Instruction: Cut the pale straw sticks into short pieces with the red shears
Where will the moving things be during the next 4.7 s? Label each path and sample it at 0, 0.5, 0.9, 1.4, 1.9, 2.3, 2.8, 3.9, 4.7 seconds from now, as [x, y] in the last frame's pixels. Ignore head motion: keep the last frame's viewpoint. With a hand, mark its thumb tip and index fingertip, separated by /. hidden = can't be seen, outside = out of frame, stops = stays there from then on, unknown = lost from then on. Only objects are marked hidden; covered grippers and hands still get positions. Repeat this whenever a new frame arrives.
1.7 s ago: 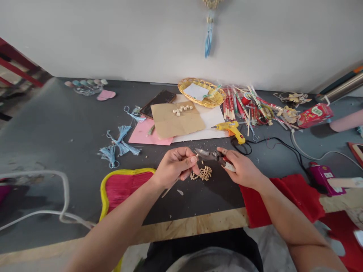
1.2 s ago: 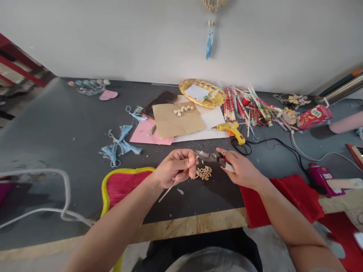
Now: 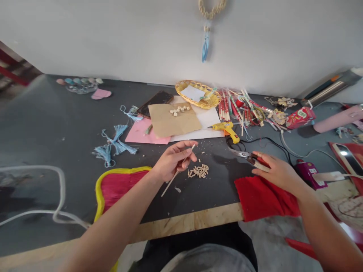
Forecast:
red-handled shears: [250, 157] [258, 163] stops
long pale straw stick: [178, 171] [179, 170] [177, 169] [177, 169] [178, 171] [184, 176] [185, 179] [189, 178] [192, 173]
left hand: [193, 150]/[196, 145] [191, 153]/[192, 149] [190, 150]/[191, 148] [189, 149]/[191, 148] [193, 152]/[196, 149] [202, 162]/[203, 160] [207, 162]/[204, 167] [208, 165]/[207, 166] [208, 165]/[205, 169]
right hand: [253, 168]/[252, 154] [239, 153]/[232, 144] [187, 114]/[185, 115] [181, 110]/[181, 110] [206, 148]/[207, 150] [209, 157]/[208, 158] [209, 162]/[206, 162] stops

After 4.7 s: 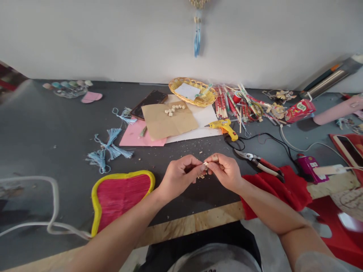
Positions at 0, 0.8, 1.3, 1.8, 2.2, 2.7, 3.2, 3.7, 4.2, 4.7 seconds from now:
red-handled shears: [258, 160] [258, 160] [258, 160] [258, 160] [258, 160] [258, 160] [258, 160] [247, 158] [267, 165] [233, 140]
long pale straw stick: [189, 175] [190, 175] [190, 176] [190, 176] [191, 176] [191, 176] [182, 176] [180, 176] [180, 174] [177, 168]
left hand: [206, 167]/[203, 171] [204, 168]/[204, 172] [204, 168]/[204, 172] [203, 168]/[204, 173] [203, 168]/[204, 173] [204, 168]/[204, 173] [198, 157]/[196, 163] [196, 154]/[192, 160] [195, 152]/[190, 159] [188, 147]/[187, 153]
right hand: [208, 164]/[204, 164] [208, 164]/[205, 166] [208, 166]/[206, 167] [208, 165]/[206, 167] [208, 165]/[206, 167] [208, 165]/[206, 166] [208, 160]/[205, 162] [246, 163]/[243, 161] [265, 167]/[266, 170] [232, 156]/[225, 148]

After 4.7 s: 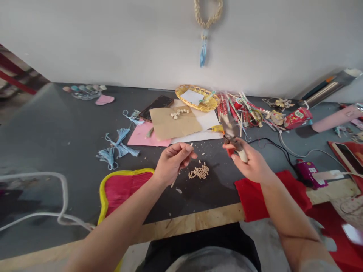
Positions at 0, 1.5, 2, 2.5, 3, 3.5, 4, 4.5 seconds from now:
red-handled shears: [234, 141] [213, 152] [213, 156] [213, 159] [216, 154] [234, 143] [256, 170] [259, 170]
long pale straw stick: [181, 165] [182, 165] [182, 170] [179, 180] [184, 175] [187, 174] [189, 171] [185, 169]
left hand: [193, 146]/[191, 152] [196, 153]/[191, 159] [198, 156]/[194, 164] [199, 161]/[198, 165] [198, 154]/[197, 159] [199, 161]/[199, 161] [199, 163]/[200, 158] [196, 155]/[198, 151]
right hand: [233, 156]/[227, 149] [222, 162]/[214, 156] [222, 164]/[212, 148] [222, 165]/[209, 150] [224, 158]/[215, 147] [232, 153]/[234, 137] [257, 178]/[256, 167] [240, 114]/[237, 115]

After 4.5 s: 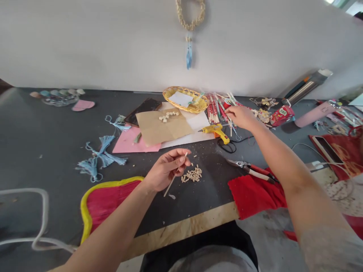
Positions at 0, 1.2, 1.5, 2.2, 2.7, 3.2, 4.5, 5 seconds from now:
long pale straw stick: [176, 175] [180, 185] [181, 186] [181, 186] [182, 185] [183, 185] [186, 180] [186, 180]
left hand: [187, 159]/[189, 155] [199, 165]/[198, 165] [201, 167]/[199, 168] [202, 171]/[201, 173] [203, 171]/[199, 174] [202, 171]/[199, 175] [198, 171]/[196, 176] [198, 170]/[196, 177]
right hand: [229, 114]/[226, 115] [202, 162]/[201, 165] [202, 165]/[201, 168] [202, 170]/[201, 171] [203, 169]/[202, 171] [203, 170]/[200, 169] [201, 165]/[203, 168] [201, 165]/[203, 168]

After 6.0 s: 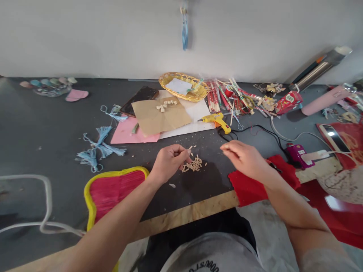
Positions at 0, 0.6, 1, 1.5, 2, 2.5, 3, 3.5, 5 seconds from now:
red-handled shears: [253, 156] [258, 157] [216, 144] [204, 146] [203, 147] [205, 150] [204, 152] [207, 146] [209, 143]
long pale straw stick: [180, 161] [177, 168] [173, 162] [169, 160] [170, 160] [173, 167] [169, 175] [175, 159] [176, 167]
left hand: [192, 151]/[189, 159] [191, 149]/[186, 159] [183, 144]/[179, 153] [180, 143]/[177, 152] [184, 148]/[182, 157] [189, 152]/[186, 162] [188, 155]/[186, 162] [188, 151]/[184, 154] [190, 151]/[187, 156]
right hand: [226, 152]/[221, 152] [255, 160]/[256, 160] [223, 157]/[213, 150] [218, 157]/[207, 151] [214, 158]/[205, 148] [213, 158]/[203, 143] [212, 161]/[201, 143] [215, 155]/[205, 139] [211, 151]/[208, 136]

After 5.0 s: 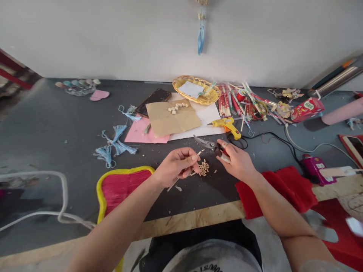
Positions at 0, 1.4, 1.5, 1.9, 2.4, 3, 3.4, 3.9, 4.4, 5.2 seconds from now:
red-handled shears: [218, 149] [265, 162] stops
long pale straw stick: [184, 171] [181, 168] [181, 168] [181, 167] [181, 168] [183, 169] [183, 169] [184, 174] [187, 181] [189, 179]
left hand: [199, 156]/[196, 160] [197, 151]/[193, 155] [197, 151]/[192, 155] [196, 150]/[192, 154] [196, 150]/[194, 149] [198, 154]/[200, 149] [198, 154]/[200, 149] [202, 159]/[205, 156] [209, 165]/[207, 168] [210, 167]/[208, 171]
right hand: [220, 157]/[217, 141] [222, 119]/[218, 114] [220, 118]/[218, 116] [207, 122]/[205, 123] [207, 124]/[207, 127] [216, 155]/[212, 157] [218, 156]/[214, 157] [212, 156]/[210, 159] [210, 163]/[208, 166] [211, 167]/[207, 166]

